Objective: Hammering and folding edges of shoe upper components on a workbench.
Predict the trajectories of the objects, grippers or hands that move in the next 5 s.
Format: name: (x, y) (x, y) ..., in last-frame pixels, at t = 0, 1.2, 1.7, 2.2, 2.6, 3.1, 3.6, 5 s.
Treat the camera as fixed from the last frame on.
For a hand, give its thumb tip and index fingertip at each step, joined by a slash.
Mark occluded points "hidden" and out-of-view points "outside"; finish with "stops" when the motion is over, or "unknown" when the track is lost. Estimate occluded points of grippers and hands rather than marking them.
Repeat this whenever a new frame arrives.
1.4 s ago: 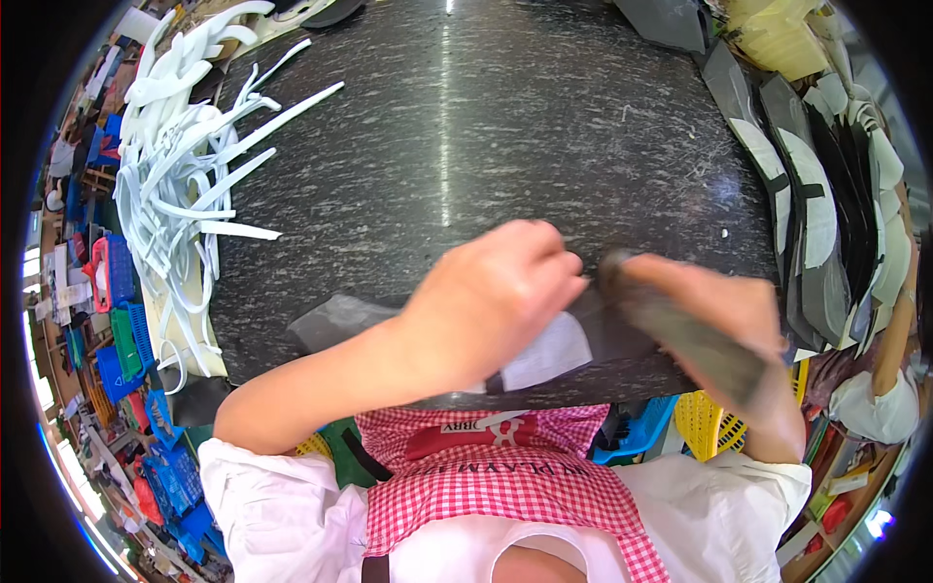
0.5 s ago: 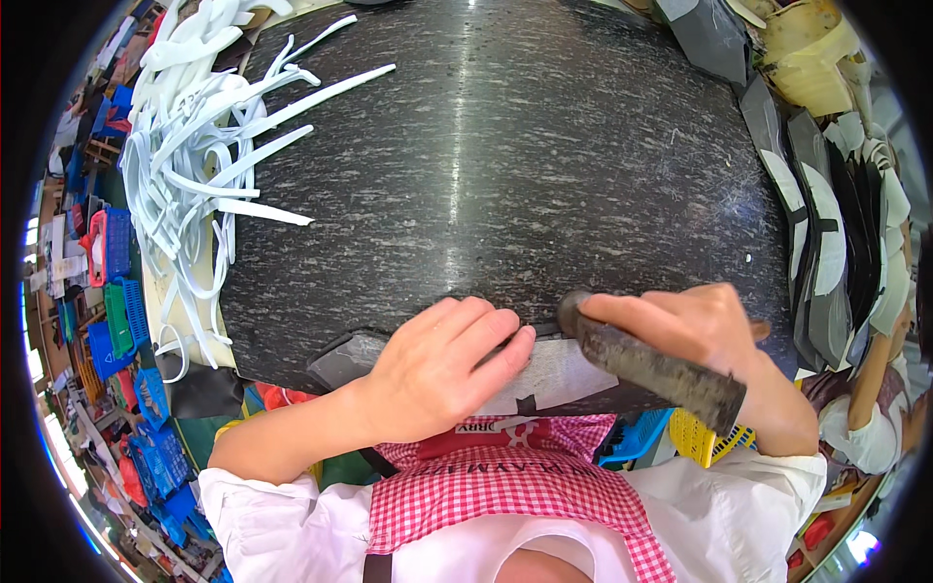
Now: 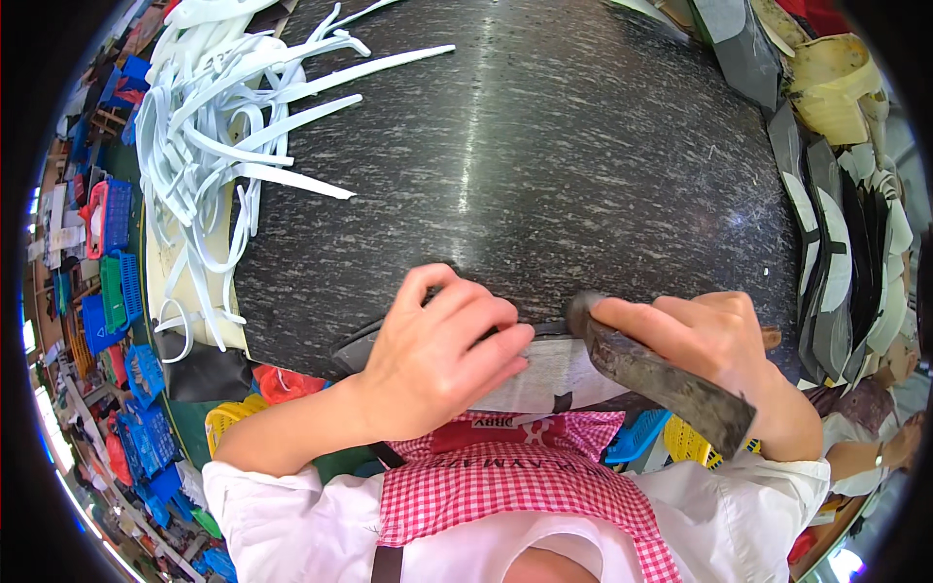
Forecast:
metal hammer with wooden handle: (663, 376) (562, 364) (512, 373) (511, 330) (486, 329) (600, 344) (843, 306) (675, 364)
gray shoe upper with white patch: (554, 370) (510, 386) (496, 390) (507, 379) (513, 380) (540, 359) (873, 274) hidden
gray shoe upper with white patch: (722, 17) (722, 17) (722, 17) (722, 17) (722, 17) (722, 17) outside (476, 352)
left hand: (511, 364)/(524, 332) (406, 381)/(429, 346) (395, 376)/(405, 342) (392, 376)/(395, 336) (390, 370)/(394, 339) (368, 320)/(370, 304) (698, 51)/(734, 53) (532, 340)/(519, 332)
right hand: (617, 367)/(604, 310) (501, 350)/(471, 311) (484, 366)/(431, 322) (472, 329)/(423, 269) (474, 343)/(419, 308) (606, 387)/(614, 335) (819, 302)/(845, 298) (643, 377)/(630, 328)

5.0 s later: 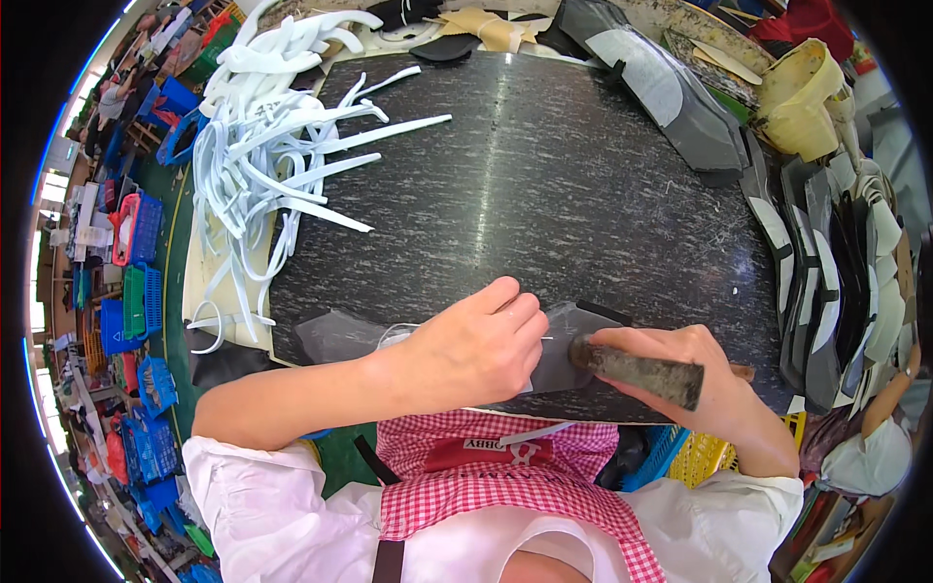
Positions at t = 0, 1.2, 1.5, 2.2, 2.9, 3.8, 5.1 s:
metal hammer with wooden handle: (641, 372) (642, 393) (642, 390) (658, 389) (639, 370) (625, 371) (614, 365)
gray shoe upper with white patch: (459, 350) (466, 349) (468, 355) (469, 340) (458, 331) (452, 356) (508, 351)
left hand: (513, 353)/(501, 345) (512, 377)/(511, 358) (517, 327)/(521, 312) (536, 333)/(558, 311) (518, 358)/(551, 330) (475, 363)/(501, 345) (508, 361)/(526, 332)
right hand: (613, 386)/(596, 339) (616, 395)/(599, 348) (617, 389)/(596, 345) (625, 389)/(612, 332) (612, 367)/(594, 310) (571, 353)/(560, 308) (589, 354)/(562, 310)

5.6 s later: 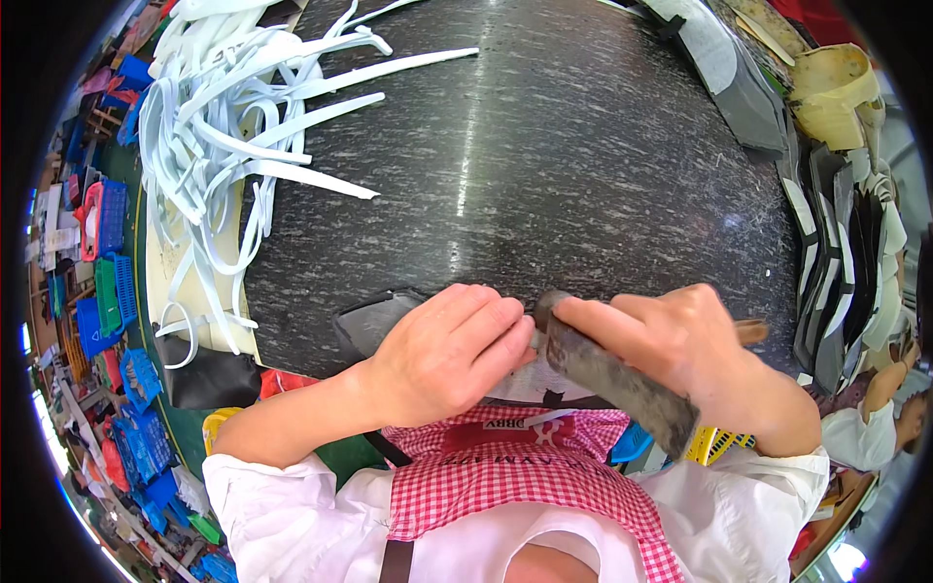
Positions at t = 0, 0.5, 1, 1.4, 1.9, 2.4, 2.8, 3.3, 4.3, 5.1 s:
metal hammer with wooden handle: (618, 373) (629, 374) (596, 374) (600, 358) (580, 324) (544, 347) (512, 343) (559, 383) (703, 31) (666, 377)
gray shoe upper with white patch: (547, 367) (528, 368) (521, 375) (512, 374) (511, 373) (498, 380) (487, 386) (559, 409) (892, 294) hidden
gray shoe upper with white patch: (697, 38) (697, 38) (697, 38) (697, 38) (697, 38) (697, 38) (697, 38) (697, 38) (659, 43) (482, 364)
left hand: (516, 356)/(521, 324) (479, 330)/(490, 309) (446, 364)/(469, 345) (442, 331)/(447, 311) (418, 360)/(431, 344) (400, 347)/(421, 321) (392, 356)/(405, 330) (361, 294)/(370, 280) (662, 96)/(666, 63) (557, 323)/(585, 280)
right hand: (588, 356)/(577, 319) (589, 364)/(573, 317) (565, 365)/(531, 320) (558, 369)/(527, 318) (534, 352)/(501, 290) (502, 340)/(454, 289) (480, 336)/(426, 285) (582, 404)/(581, 359) (705, 55)/(705, 34) (641, 383)/(635, 332)

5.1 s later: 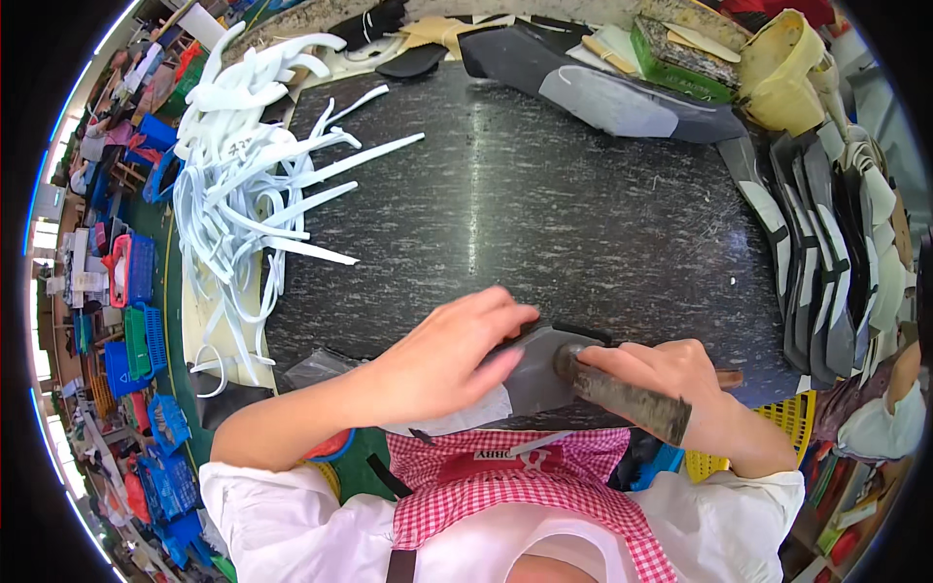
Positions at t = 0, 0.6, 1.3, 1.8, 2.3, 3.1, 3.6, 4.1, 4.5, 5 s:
metal hammer with wooden handle: (624, 395) (634, 377) (608, 388) (589, 387) (671, 342) (614, 361) (576, 369) (535, 390) (523, 368) (489, 355)
gray shoe upper with white patch: (445, 391) (446, 394) (436, 407) (441, 411) (526, 365) (515, 373) (509, 382) (486, 389) (485, 393) (471, 393)
left hand: (511, 354)/(534, 315) (512, 363)/(537, 339) (498, 394)/(519, 372) (456, 388)/(467, 364) (560, 312)/(566, 295) (505, 373)/(518, 341) (475, 375)/(484, 354) (451, 386)/(451, 374) (418, 382)/(424, 356) (400, 391)/(408, 367)
right hand: (602, 403)/(585, 356) (606, 387)/(587, 332) (580, 376)/(562, 331) (559, 387)/(540, 345) (637, 350)/(628, 294) (595, 342)/(565, 299) (550, 366)/(515, 323) (517, 378)/(498, 346) (498, 372)/(473, 341) (455, 361)/(426, 322)

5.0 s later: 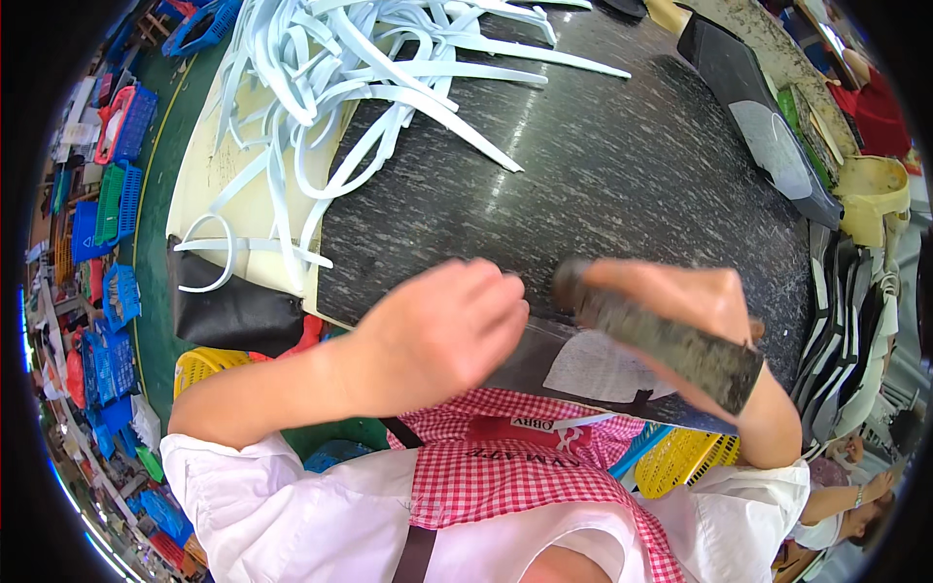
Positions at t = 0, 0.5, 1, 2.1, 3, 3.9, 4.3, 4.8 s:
metal hammer with wooden handle: (659, 338) (608, 363) (581, 357) (791, 431) (733, 390) (714, 401) (781, 379) (738, 389)
gray shoe upper with white patch: (612, 370) (588, 374) (591, 366) hidden hidden hidden hidden hidden
gray shoe upper with white patch: (770, 146) (770, 146) (770, 146) (602, 354) (589, 359) (585, 381) (627, 358) (639, 367)
left hand: (491, 340)/(520, 317) (476, 334)/(486, 313) (453, 331)/(466, 317) (619, 383)/(633, 316) (647, 355)/(676, 349) (614, 350)/(640, 338) (664, 342)/(678, 332) (632, 361)/(667, 334)
right hand: (602, 330)/(596, 278) (568, 353)/(545, 306) (580, 345)/(608, 319) (779, 407)/(811, 392) (705, 389)/(722, 343) (693, 388)/(702, 359) (746, 360)/(768, 311) (709, 373)/(721, 329)

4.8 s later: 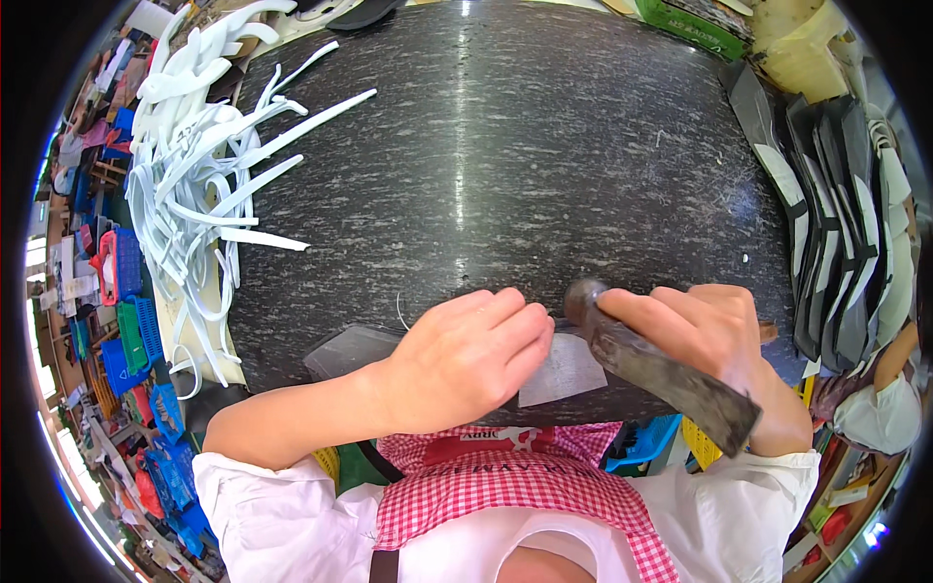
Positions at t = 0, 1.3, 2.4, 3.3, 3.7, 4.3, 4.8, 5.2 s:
metal hammer with wooden handle: (663, 367) (555, 377) (483, 363) (434, 387) (463, 229) (557, 25) stops
gray shoe upper with white patch: (518, 372) (485, 388) (453, 398) (439, 412) (425, 403) (512, 361) (502, 341) (450, 406)
pale blue foam strip: (210, 354) (210, 354) (210, 354) (210, 354) (210, 354) (212, 353) (200, 364) (364, 395)
left hand: (512, 366)/(545, 325) (450, 376)/(452, 350) (366, 377)/(385, 350) (368, 390)/(370, 361) (354, 408)/(348, 395) (189, 336)/(186, 331) (235, 352)/(227, 336) (406, 406)/(401, 370)
right hand: (620, 356)/(606, 301) (509, 365)/(502, 334) (442, 342)/(418, 307) (413, 368)/(369, 325) (449, 209)/(373, 173) (556, 419)/(518, 390) (543, 404)/(509, 366) (445, 397)/(430, 392)

